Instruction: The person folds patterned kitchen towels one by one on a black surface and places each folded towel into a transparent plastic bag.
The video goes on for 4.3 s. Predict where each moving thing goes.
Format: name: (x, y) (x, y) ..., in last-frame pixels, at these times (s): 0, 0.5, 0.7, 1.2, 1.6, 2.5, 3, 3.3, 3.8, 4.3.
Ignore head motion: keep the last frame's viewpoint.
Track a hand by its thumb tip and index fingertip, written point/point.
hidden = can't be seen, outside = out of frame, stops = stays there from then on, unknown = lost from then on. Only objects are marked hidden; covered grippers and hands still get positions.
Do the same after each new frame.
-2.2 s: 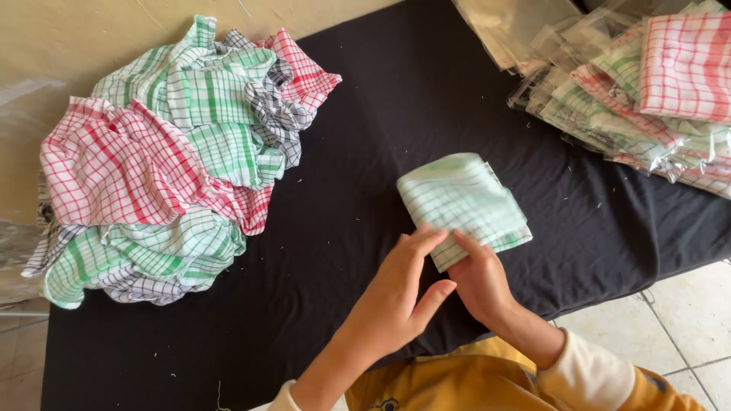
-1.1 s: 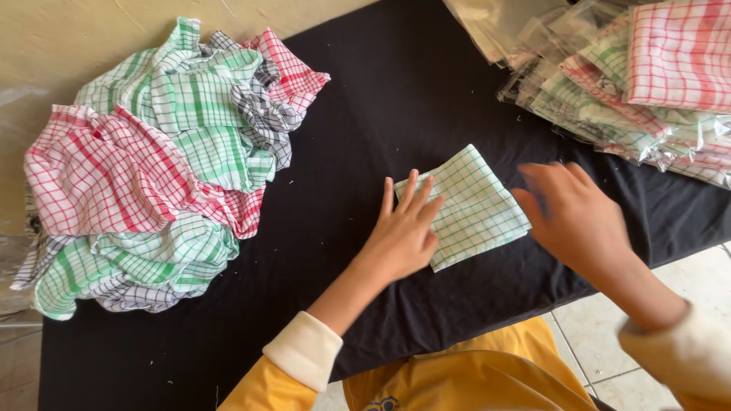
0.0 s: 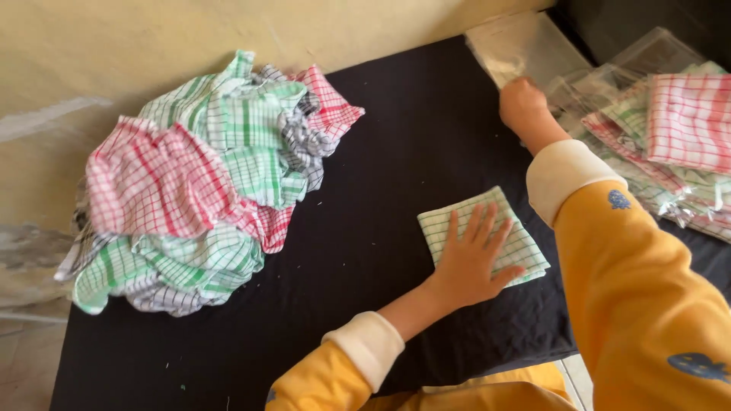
green checked kitchen towel: (482, 240) (488, 235) (487, 236) (485, 243) (485, 243) (485, 243) (486, 245) (501, 229) (569, 162) (498, 197)
transparent plastic bag: (525, 55) (526, 61) (520, 61) (398, 120) (366, 146) (355, 168) (392, 267) (382, 279) (410, 281) (410, 285)
left hand: (529, 269)/(512, 215) (529, 269)/(517, 216) (530, 269)/(516, 216) (359, 144)/(382, 137) (348, 133)/(374, 119) (340, 167)/(354, 152) (396, 216)/(401, 220) (391, 247)/(392, 247) (424, 252)/(425, 255) (437, 241)/(435, 250)
right hand: (513, 95)/(518, 93) (523, 105)/(522, 99) (520, 100)/(517, 102) (399, 163)/(408, 163) (404, 157)/(414, 116) (438, 178)/(424, 169) (462, 229)/(453, 207) (481, 210)/(467, 194) (559, 137)/(523, 132) (474, 176)/(460, 174)

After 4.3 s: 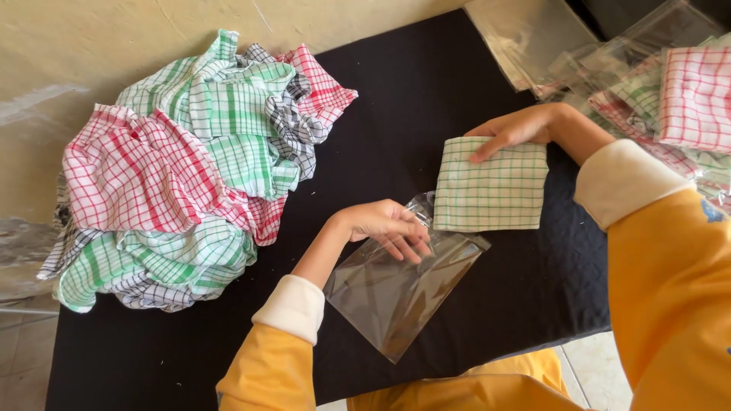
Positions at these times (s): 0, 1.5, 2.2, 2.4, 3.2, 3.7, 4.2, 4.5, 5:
green checked kitchen towel: (491, 185) (482, 230) (478, 233) (477, 235) (470, 232) (477, 236) (452, 199) (429, 197) (420, 205)
transparent plastic bag: (402, 280) (384, 275) (380, 268) (378, 270) (374, 255) (377, 251) (389, 106) (400, 140) (395, 144)
left hand: (429, 233)/(428, 242) (427, 216)/(434, 222) (420, 212)/(426, 208) (421, 215)/(426, 210) (433, 212)/(423, 196) (396, 176)/(411, 184) (333, 172)/(391, 166) (402, 201)/(377, 176) (386, 199)/(376, 197)
right hand: (466, 163)/(452, 161) (456, 222)/(453, 226) (429, 206)/(428, 200) (426, 209)/(421, 190) (433, 196)/(423, 172) (441, 199)/(438, 192) (470, 139)/(478, 138) (450, 156)/(459, 160) (444, 179)/(449, 174)

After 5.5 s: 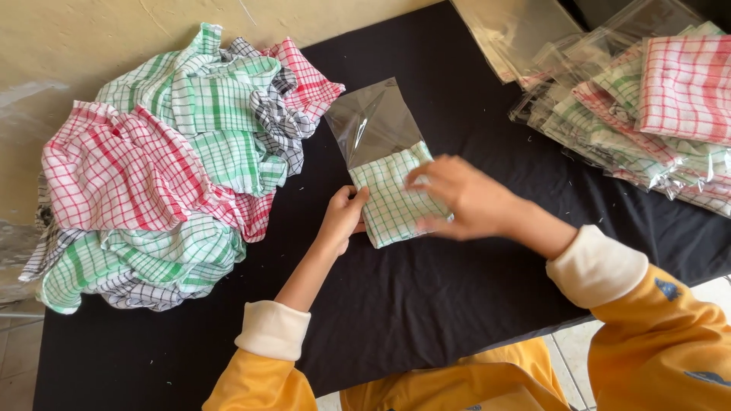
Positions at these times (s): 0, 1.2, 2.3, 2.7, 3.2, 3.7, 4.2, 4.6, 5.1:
green checked kitchen towel: (397, 195) (380, 215) (367, 205) (368, 204) (368, 194) (379, 195) (369, 241) (371, 212) (363, 185)
transparent plastic bag: (377, 132) (362, 152) (349, 156) (350, 166) (359, 176) (369, 186) (357, 235) (362, 198) (355, 173)
left hand: (367, 188)/(368, 193) (318, 169)/(360, 159) (312, 175)/(358, 149) (318, 177)/(347, 147) (327, 174)/(354, 149) (276, 148)/(328, 131) (327, 169)/(331, 173) (276, 151)/(336, 137) (307, 158)/(362, 144)
right hand: (412, 224)/(404, 180) (399, 251)/(373, 214) (385, 245)/(356, 222) (369, 245)/(353, 222) (362, 224)/(339, 183) (380, 238)/(351, 200) (379, 291)/(342, 262) (375, 270)/(342, 228) (354, 227)/(331, 180)

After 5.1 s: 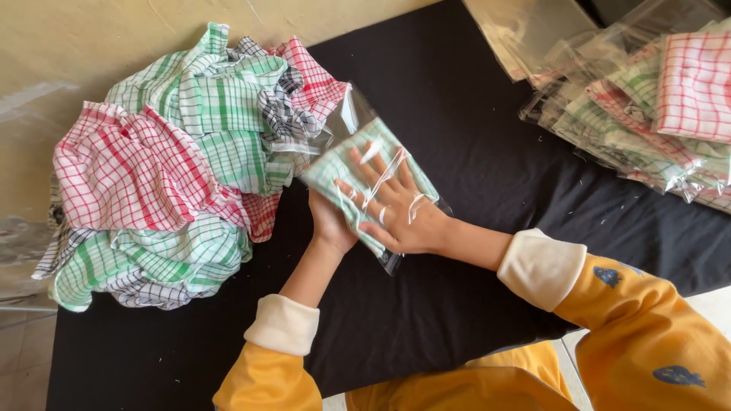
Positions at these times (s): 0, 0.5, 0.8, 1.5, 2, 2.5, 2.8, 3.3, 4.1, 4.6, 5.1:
green checked kitchen towel: (369, 186) (373, 179) (371, 174) (379, 174) (378, 181) (367, 186) (359, 179) (372, 170) (392, 191) (391, 197) (393, 198)
transparent plastic bag: (361, 175) (368, 172) (371, 170) (386, 186) (385, 197) (376, 203) (374, 191) (388, 171) (389, 177) (386, 181) (391, 184)
left hand: (312, 159)/(368, 144) (324, 163)/(376, 149) (325, 166)/(374, 151) (334, 176)/(377, 161) (343, 163)/(351, 160) (329, 168)/(334, 167) (315, 170)/(323, 167) (317, 165)/(320, 165) (396, 196)/(378, 186) (391, 193)/(361, 158) (352, 163)/(351, 158)
right hand: (360, 229)/(337, 182) (359, 227)/(341, 182) (362, 225)/(347, 178) (365, 208)/(355, 168) (365, 220)/(357, 180) (364, 251)/(342, 220) (391, 213)/(363, 184) (436, 159)/(403, 159) (418, 147)/(407, 116) (387, 189)/(384, 151) (407, 151)/(395, 137)

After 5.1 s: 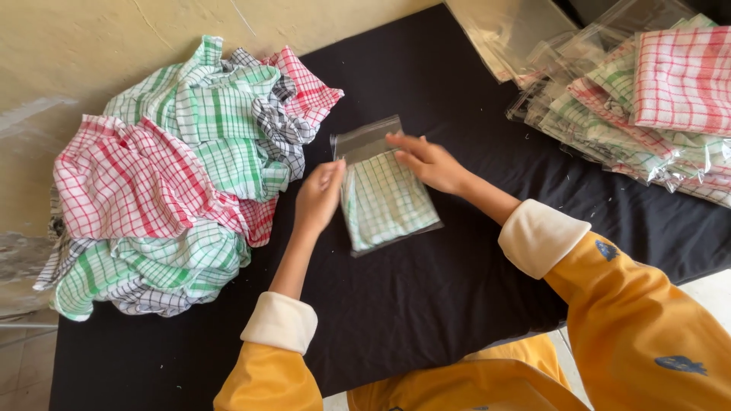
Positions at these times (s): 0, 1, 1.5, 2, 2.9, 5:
green checked kitchen towel: (386, 200) (406, 137) (398, 180) (373, 207) (382, 207) (688, 71)
transparent plastic bag: (384, 186) (390, 119) (382, 172) (374, 190) (381, 194) (676, 66)
left hand: (345, 166)/(344, 162) (346, 168)/(369, 178) (354, 177)/(350, 179) (364, 186)/(359, 157) (351, 172)/(345, 159) (367, 184)/(368, 173)
right hand: (398, 153)/(386, 141) (398, 163)/(397, 149) (413, 163)/(414, 156) (372, 196)/(371, 158) (394, 178)/(388, 153) unknown

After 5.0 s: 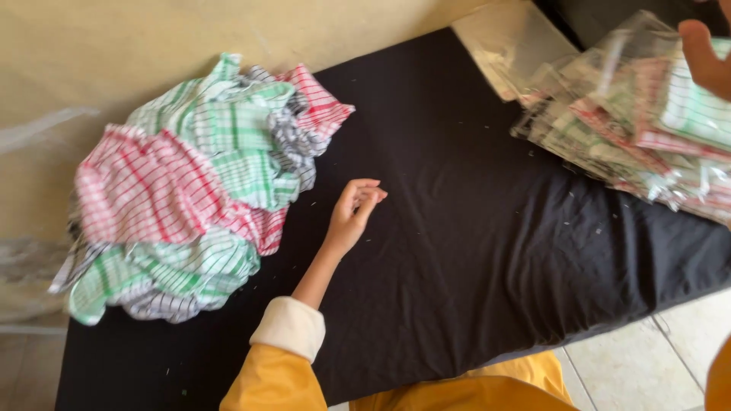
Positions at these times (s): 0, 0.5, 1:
red checked kitchen towel: (151, 188) (151, 188) (134, 170)
left hand: (376, 194)/(377, 184) (250, 182)/(223, 161) (169, 153)/(166, 158)

